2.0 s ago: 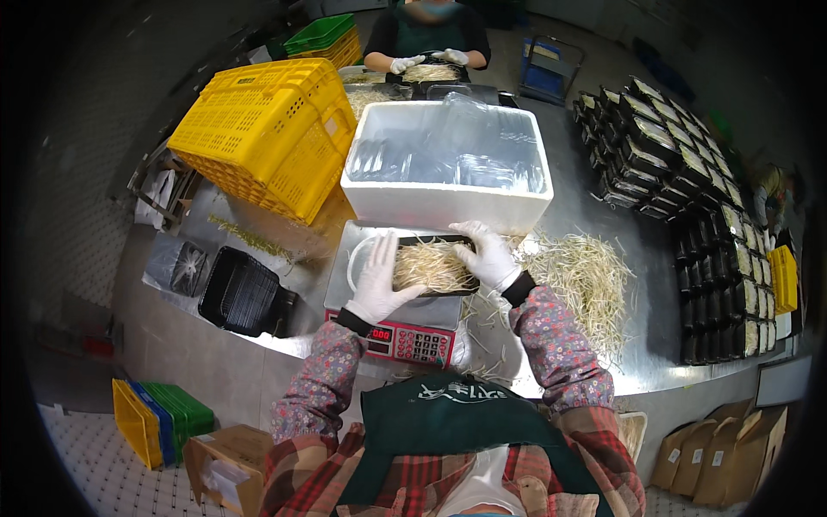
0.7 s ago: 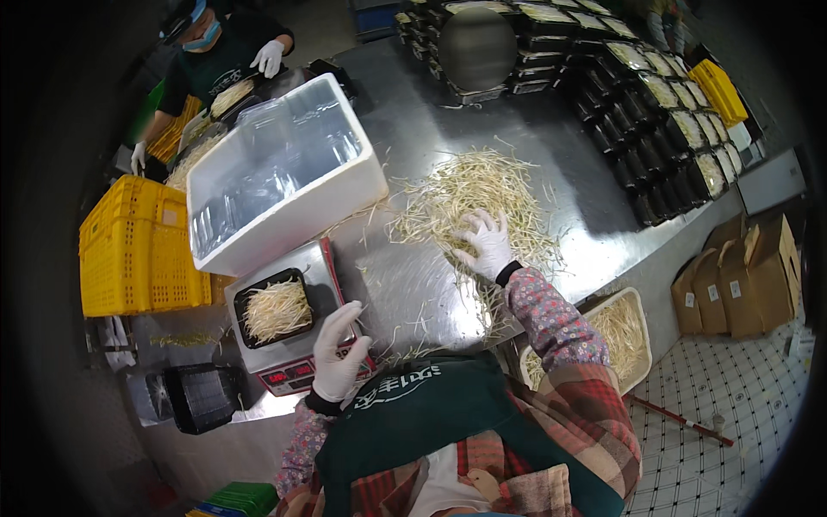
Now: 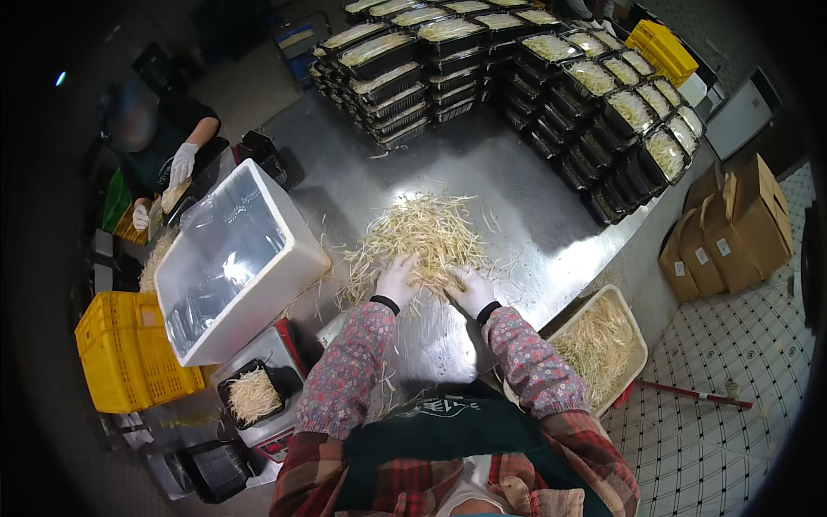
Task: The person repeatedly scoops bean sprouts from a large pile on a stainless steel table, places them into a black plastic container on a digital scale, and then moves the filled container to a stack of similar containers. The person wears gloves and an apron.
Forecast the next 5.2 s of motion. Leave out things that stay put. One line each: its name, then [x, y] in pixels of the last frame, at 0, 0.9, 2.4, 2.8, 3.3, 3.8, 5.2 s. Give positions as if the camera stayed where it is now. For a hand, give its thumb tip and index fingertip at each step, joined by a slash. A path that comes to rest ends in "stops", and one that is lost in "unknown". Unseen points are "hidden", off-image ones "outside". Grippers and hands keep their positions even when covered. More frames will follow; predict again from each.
bunch of bean sprouts: hidden hidden [400, 323] [381, 324] [397, 332] [392, 327] [402, 334]
left hand: [420, 289]/[415, 255] [400, 270]/[372, 235] [366, 341]/[341, 325] [390, 356]/[370, 327] [390, 359]/[368, 309] [361, 359]/[358, 344] [386, 366]/[375, 338]
right hand: [447, 290]/[449, 268] [442, 243]/[451, 210] [440, 298]/[438, 281] [392, 323]/[387, 302] [420, 343]/[406, 293] [443, 288]/[443, 272] [426, 332]/[420, 300]

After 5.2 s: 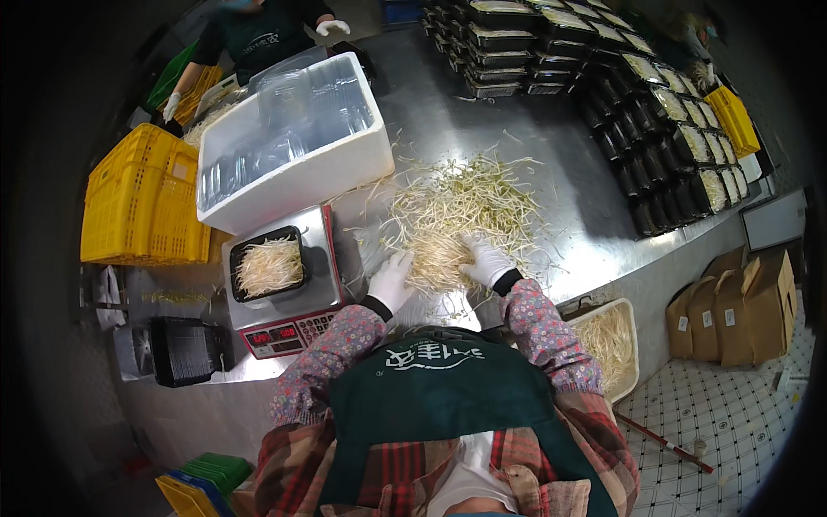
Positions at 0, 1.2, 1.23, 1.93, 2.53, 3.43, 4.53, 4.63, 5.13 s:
bunch of bean sprouts: [438, 260] [389, 225] [384, 224] [290, 255] hidden hidden hidden hidden hidden
left hand: [412, 287]/[412, 254] [269, 278]/[257, 254] [273, 277]/[261, 252] [284, 269]/[273, 242] [271, 267]/[266, 242] [212, 271]/[203, 253] [242, 270]/[226, 250] [256, 265]/[236, 244] [302, 274]/[280, 242]
right hand: [461, 266]/[465, 234] [398, 245]/[395, 221] [388, 244]/[385, 219] [306, 264]/[285, 228] [374, 210]/[373, 202] [378, 255]/[368, 211] [371, 234]/[375, 215] [361, 245]/[358, 206] [313, 254]/[316, 248]

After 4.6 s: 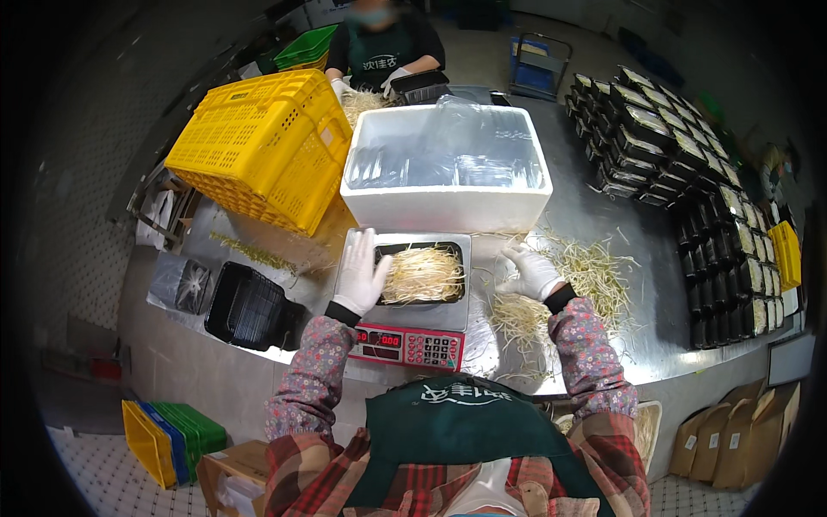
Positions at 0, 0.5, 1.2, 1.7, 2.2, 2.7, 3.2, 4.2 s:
left hand: [389, 264]/[374, 234] [433, 291]/[422, 253] [378, 275]/[374, 252] [399, 284]/[412, 266] [357, 284]/[356, 256] [427, 291]/[422, 263] [403, 285]/[399, 250] [368, 274]/[365, 249]
right hand: [496, 286]/[503, 250] [454, 277]/[457, 273] [497, 286]/[494, 249] [471, 253]/[474, 249] [449, 261]/[442, 244] [424, 283]/[432, 259] [448, 228]/[442, 221] [415, 281]/[415, 266]

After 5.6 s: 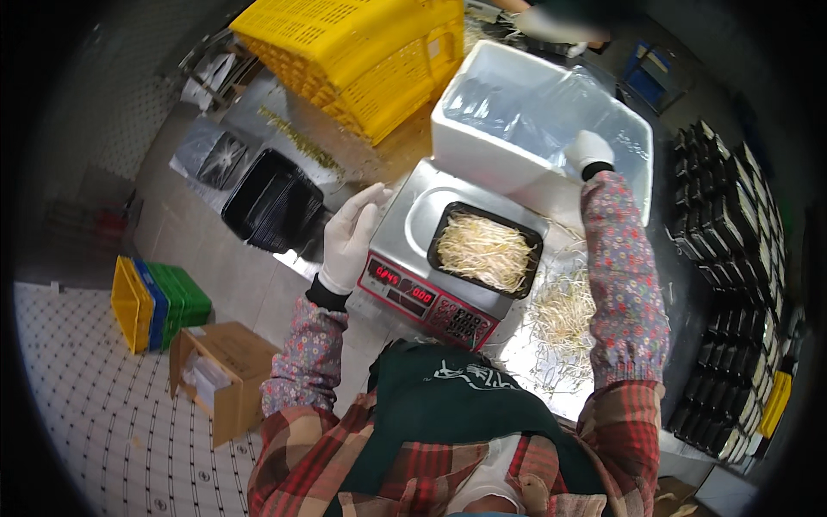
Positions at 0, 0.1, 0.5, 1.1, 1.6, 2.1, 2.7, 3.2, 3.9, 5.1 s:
clear plastic lid: hidden hidden hidden [500, 331] [484, 364] [454, 318] [485, 316] [493, 357] [474, 274] [484, 246]
left hand: [374, 209]/[381, 186] [368, 209]/[376, 188] [390, 220]/[400, 202] [469, 237]/[501, 217] [473, 269]/[503, 265] [432, 244]/[438, 217] [436, 247]/[470, 226] [445, 323]/[462, 298] [433, 252]/[441, 230] [450, 200]/[451, 196]
right hand: [572, 147]/[577, 147] [585, 142]/[587, 140] [648, 145]/[647, 141] [526, 262]/[516, 242] [505, 300]/[502, 283] [635, 190]/[638, 181] [510, 268]/[508, 252] [622, 233]/[633, 225] [557, 263]/[566, 223] [524, 226]/[526, 232]

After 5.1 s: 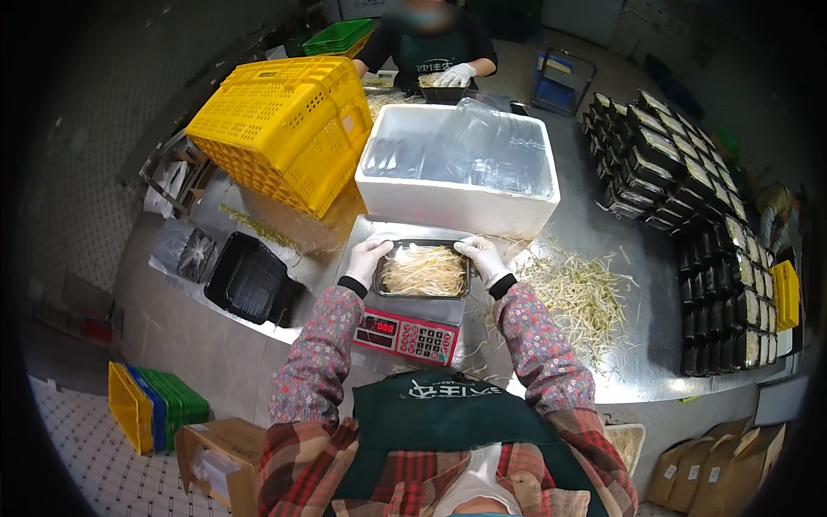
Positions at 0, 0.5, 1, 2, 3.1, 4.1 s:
black plastic tray: [421, 269] [422, 268] [422, 263] [604, 263] [667, 250] [667, 250]
clear plastic lid: [421, 268] [421, 266] [422, 263] [599, 264] [669, 249] [669, 249]
left hand: [389, 244]/[390, 241] [380, 288]/[375, 286] [416, 286]/[435, 297] [508, 326]/[509, 313] [415, 285]/[410, 272] [220, 293]/[213, 294]
right hand: [456, 245]/[461, 250] [459, 281]/[467, 284] [390, 247]/[406, 229] [610, 279]/[603, 280] [584, 250]/[593, 239] [475, 324]/[477, 311]

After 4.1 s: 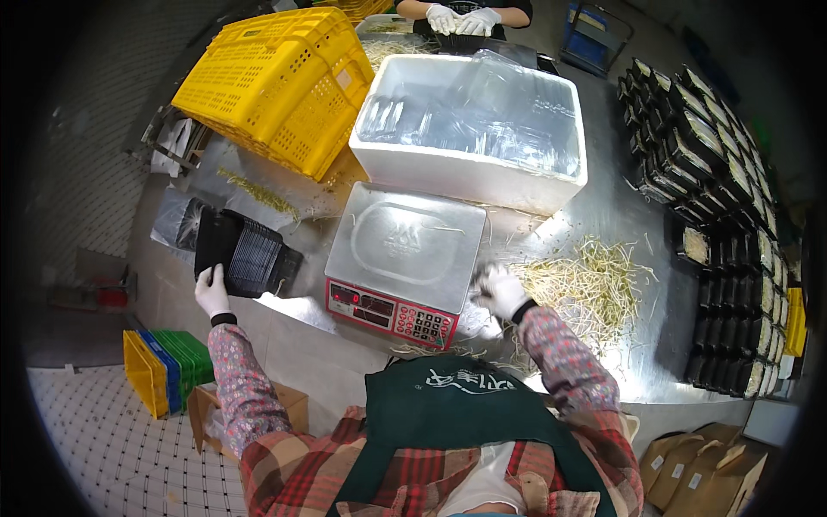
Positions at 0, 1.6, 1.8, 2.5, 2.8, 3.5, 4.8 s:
black plastic tray: [217, 244] [397, 225] [412, 230] [409, 232] [409, 232] [409, 232] [393, 223]
bunch of bean sprouts: hidden hidden hidden [580, 304] [570, 306] [549, 317] [551, 289]
left hand: [217, 266]/[211, 267] [375, 260]/[384, 251] [398, 270]/[409, 238] [555, 289]/[566, 284] [510, 299]/[526, 270] [516, 335]/[546, 289] [368, 254]/[351, 224]
right hand: [481, 301]/[484, 286] [541, 333]/[543, 318] [504, 367]/[506, 340] [591, 327]/[598, 310] [589, 347]/[608, 328] [555, 344]/[581, 304] [555, 309]/[565, 288]

